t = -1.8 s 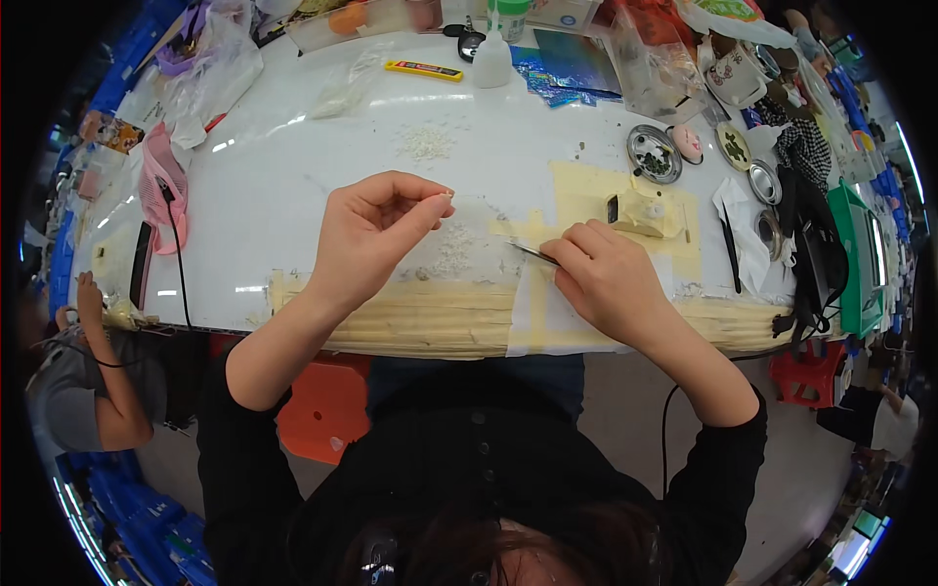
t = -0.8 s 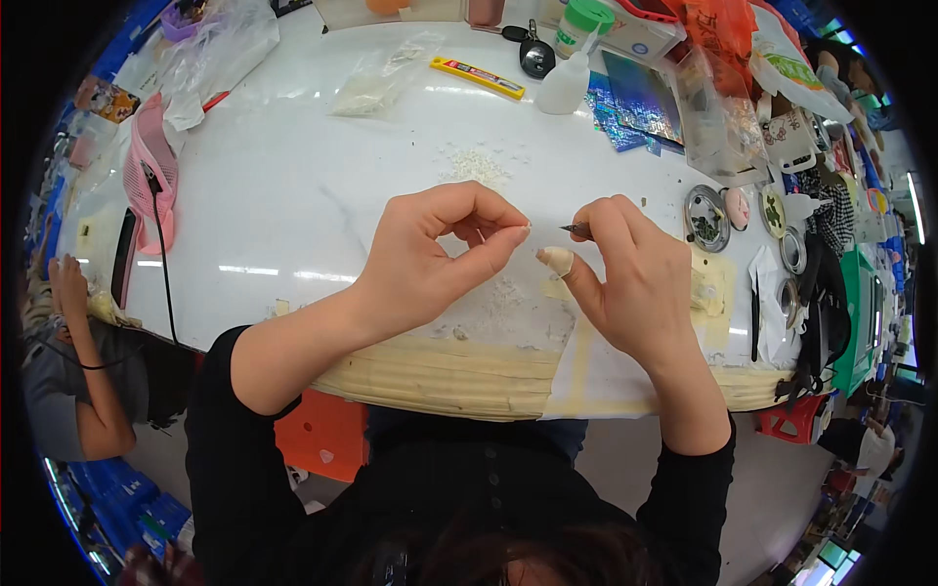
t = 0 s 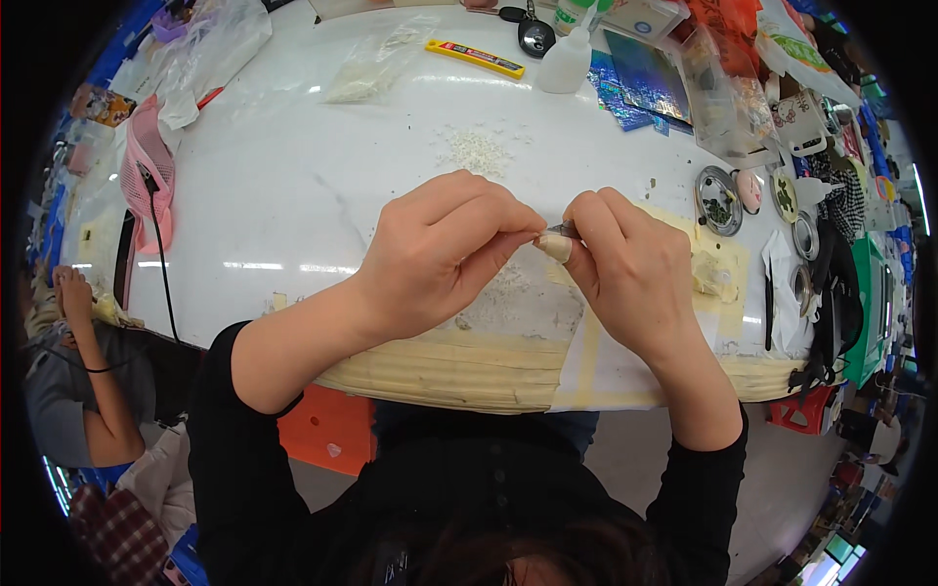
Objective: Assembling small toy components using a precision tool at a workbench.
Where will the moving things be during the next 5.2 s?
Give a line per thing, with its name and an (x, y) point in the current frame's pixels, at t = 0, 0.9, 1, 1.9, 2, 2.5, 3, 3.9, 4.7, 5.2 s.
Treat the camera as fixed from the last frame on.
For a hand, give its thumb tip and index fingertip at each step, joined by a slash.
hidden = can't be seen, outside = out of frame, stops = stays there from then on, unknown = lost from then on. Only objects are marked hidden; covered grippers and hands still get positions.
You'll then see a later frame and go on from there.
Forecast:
small metal craft blade: (564, 229) (562, 230) (561, 229) (569, 264) (575, 265) (587, 249) (591, 240) (603, 240) (603, 254) (607, 252)
tiny white plastic part: (542, 233) (541, 234) (541, 235) (528, 209) (527, 206) (526, 212) hidden hidden hidden hidden
left hand: (515, 228)/(530, 223) (513, 230)/(527, 225) (512, 229)/(528, 224) (523, 224)/(517, 227) (519, 214)/(515, 219) (522, 218)/(515, 224) (471, 181)/(472, 171) (532, 219)/(528, 230) (528, 219)/(524, 234) (521, 242)/(527, 231)
right hand: (558, 237)/(582, 232) (554, 238)/(581, 233) (553, 239)/(581, 233) (570, 251)/(551, 223) (575, 249)/(555, 226) (578, 240)/(570, 228) (584, 235)/(577, 223) (570, 239)/(564, 223) (570, 246)/(553, 219) (568, 247)/(561, 229)

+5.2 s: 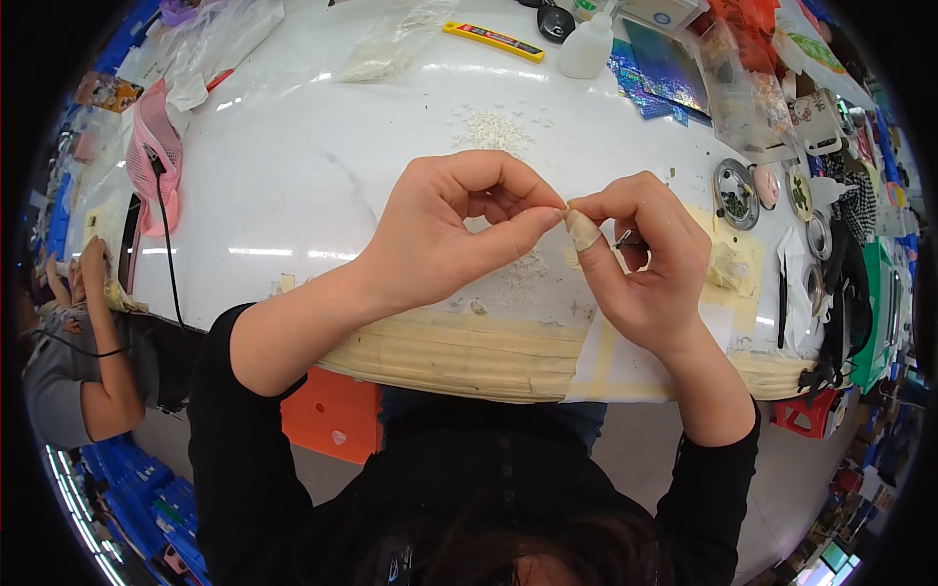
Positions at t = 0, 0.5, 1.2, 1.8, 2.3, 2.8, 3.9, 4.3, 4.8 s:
small metal craft blade: (629, 239) (598, 207) (585, 216) (588, 215) (586, 211) (583, 212) (609, 237) (618, 231) (622, 243)
tiny white plastic part: (566, 208) (562, 209) (565, 218) (554, 195) (558, 203) (566, 213) (550, 192) (544, 184) (560, 203)
left hand: (541, 225)/(548, 214) (536, 215)/(547, 209) (538, 219)/(551, 211) (541, 212)/(544, 201) (545, 207)/(545, 209) (542, 223)/(549, 212) (539, 196)/(535, 204) (535, 187)/(527, 194) (547, 205)/(548, 215)
right hand: (589, 232)/(582, 212) (566, 227)/(591, 210) (570, 225)/(594, 221) (572, 225)/(596, 223) (567, 222)/(595, 221) (558, 226)/(592, 225) (575, 229)/(560, 190) (596, 223)/(580, 191) (586, 223)/(573, 202)

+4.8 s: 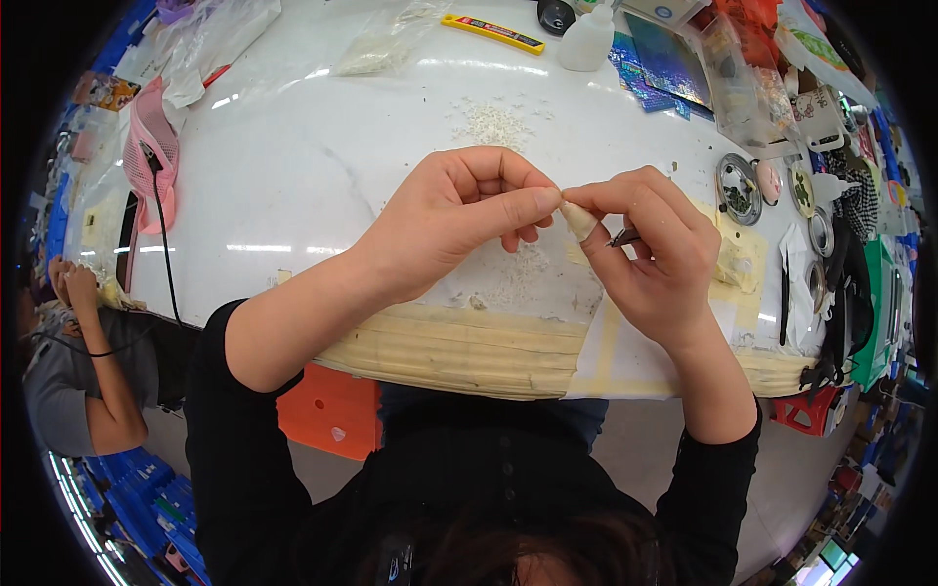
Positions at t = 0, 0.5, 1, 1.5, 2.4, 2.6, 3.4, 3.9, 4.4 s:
small metal craft blade: (624, 237) (577, 262) (600, 248) (607, 225) (599, 202) (594, 207) (588, 210) stops
tiny white plastic part: (561, 196) (544, 167) (544, 167) (561, 196) (565, 198) (569, 205) (570, 210) (569, 211) (567, 217)
left hand: (548, 198)/(549, 208) (525, 171)/(543, 177) (530, 159)/(540, 176) (546, 191)/(549, 213) (533, 208)/(554, 196) (538, 206)/(561, 196) (532, 207)/(563, 198) (529, 208)/(559, 200) (525, 211)/(556, 202)
right hand: (587, 217)/(575, 195) (589, 227)/(551, 176) (585, 231)/(557, 174) (586, 217)/(577, 199) (573, 222)/(590, 197) (576, 218)/(600, 211) (573, 216)/(596, 216) (576, 221)/(595, 218) (576, 226)/(592, 222)

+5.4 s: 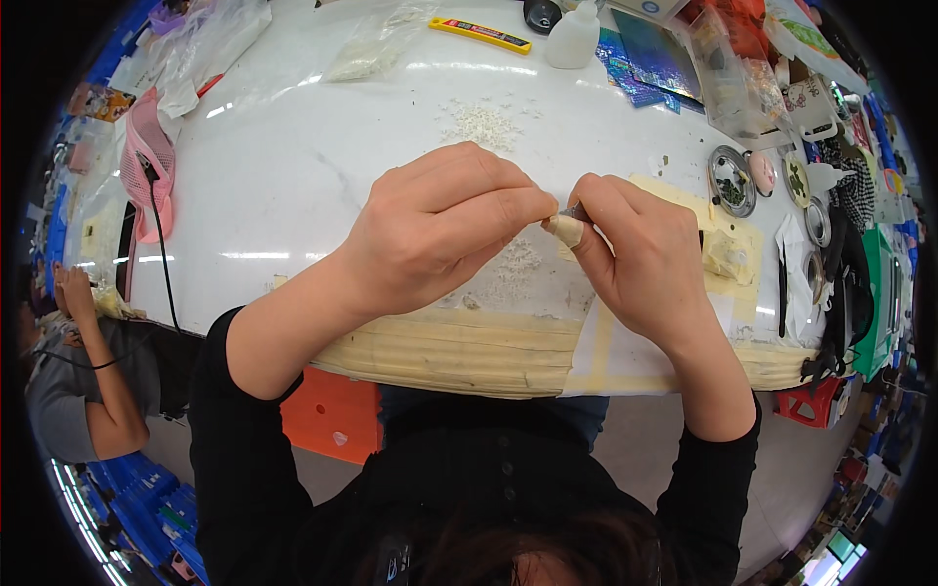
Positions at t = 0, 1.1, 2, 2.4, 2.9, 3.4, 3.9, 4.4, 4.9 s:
small metal craft blade: (576, 211) (591, 197) (605, 209) (587, 222) (597, 217) (580, 202) (574, 206) stops
tiny white plastic part: hidden hidden (541, 190) (547, 206) (556, 206) (553, 197) (556, 206) stops
left hand: (514, 211)/(545, 200) (504, 248)/(506, 234) (522, 201)/(524, 159) (525, 218)/(529, 170) (536, 211)/(542, 205) (522, 209)/(536, 197) stops
right hand: (562, 223)/(584, 218) (562, 210)/(595, 210) (572, 212)/(569, 196) (565, 233)/(564, 206) (568, 229)/(575, 202) (546, 218)/(586, 206) stops

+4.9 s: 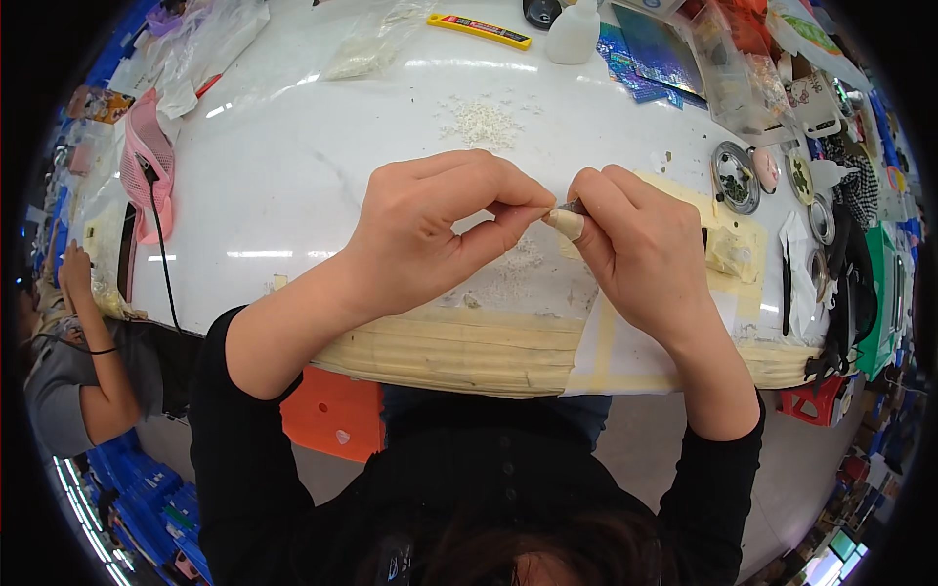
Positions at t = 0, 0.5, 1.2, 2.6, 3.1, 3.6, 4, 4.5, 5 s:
small metal craft blade: (573, 207) (596, 190) (597, 237) (597, 242) (588, 195) (574, 203) (574, 203) (568, 212) (575, 205)
tiny white plastic part: (554, 207) (554, 212) (537, 168) (549, 190) (549, 201) (554, 205) stops
left hand: (521, 208)/(542, 194) (533, 217)/(539, 216) (517, 169)/(532, 178) (524, 208)/(530, 196) (518, 200)/(543, 187) stops
right hand: (558, 217)/(586, 210) (570, 202)/(590, 202) (593, 219)/(550, 172) (580, 220)/(567, 195) (553, 216)/(585, 197) (573, 212)/(582, 200) (574, 212)/(582, 203) (569, 216)/(581, 209) (571, 210)/(584, 202)

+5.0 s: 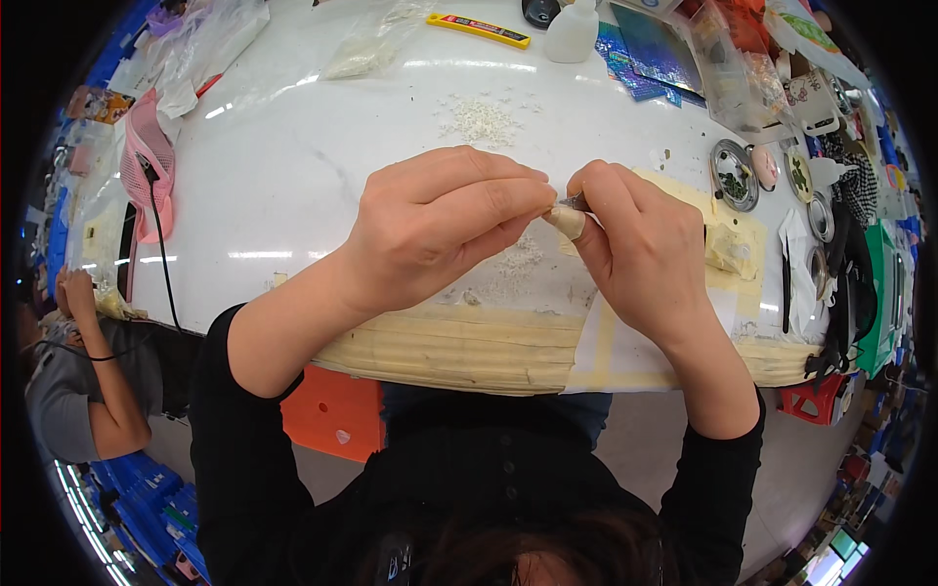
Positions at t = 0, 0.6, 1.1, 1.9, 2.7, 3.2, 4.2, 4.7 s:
small metal craft blade: (575, 202) (575, 202) (568, 210) (585, 193) (588, 186) (603, 207) (575, 198) (570, 202)
right hand: (571, 208)/(583, 199) (575, 211)/(584, 201) (571, 214)/(582, 208) (557, 207)/(595, 200) (571, 199)/(594, 193) (573, 212)/(565, 192) (557, 208)/(590, 204) (557, 213)/(583, 204)

